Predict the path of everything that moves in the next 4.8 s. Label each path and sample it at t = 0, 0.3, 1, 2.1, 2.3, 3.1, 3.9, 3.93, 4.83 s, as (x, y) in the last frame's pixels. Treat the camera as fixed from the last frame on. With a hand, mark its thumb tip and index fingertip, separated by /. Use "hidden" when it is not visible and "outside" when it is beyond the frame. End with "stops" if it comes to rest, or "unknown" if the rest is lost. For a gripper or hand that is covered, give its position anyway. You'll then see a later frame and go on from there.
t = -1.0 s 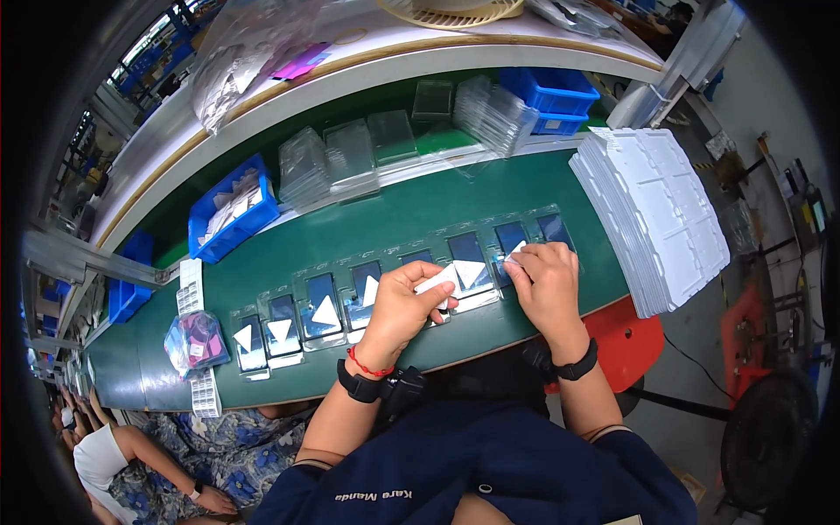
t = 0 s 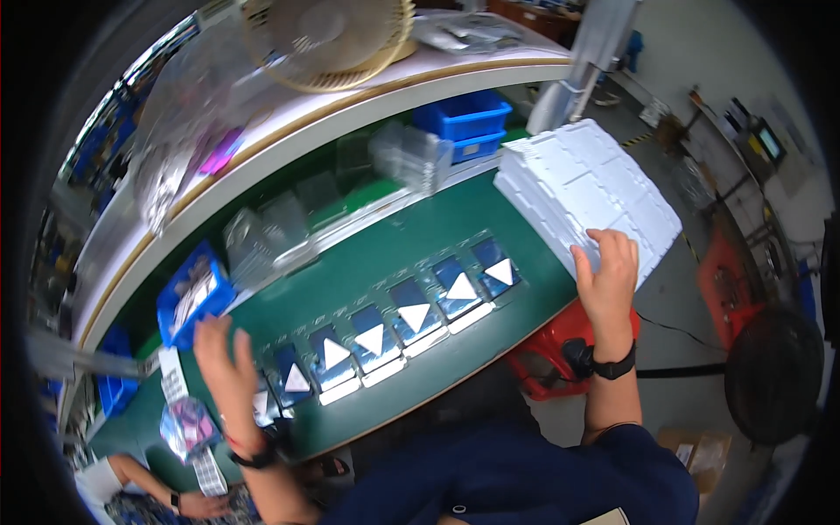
white plastic tray: (601, 194) (604, 195) (654, 324) (586, 328) (572, 338) (561, 369) (561, 369) (561, 369) (582, 364)
red plastic stool: (564, 349) (564, 349) (564, 349) (564, 349) (564, 349) (586, 348) (576, 375) (573, 378) (549, 372)
left hand: (245, 335)/(230, 319) (406, 395)/(398, 376) (396, 393)/(389, 381) (388, 392)/(382, 380) (386, 391)/(379, 380) (386, 387)/(374, 366) (373, 384)/(366, 364) (371, 385)/(364, 366) (402, 386)/(385, 371)
right hand: (577, 252)/(593, 233) (600, 260)/(607, 245) (621, 313)/(632, 318) (534, 344)/(544, 327) (523, 351)/(532, 334) (617, 371)/(611, 380) (607, 408)/(586, 400) (610, 410)/(589, 400) (583, 388)/(598, 371)

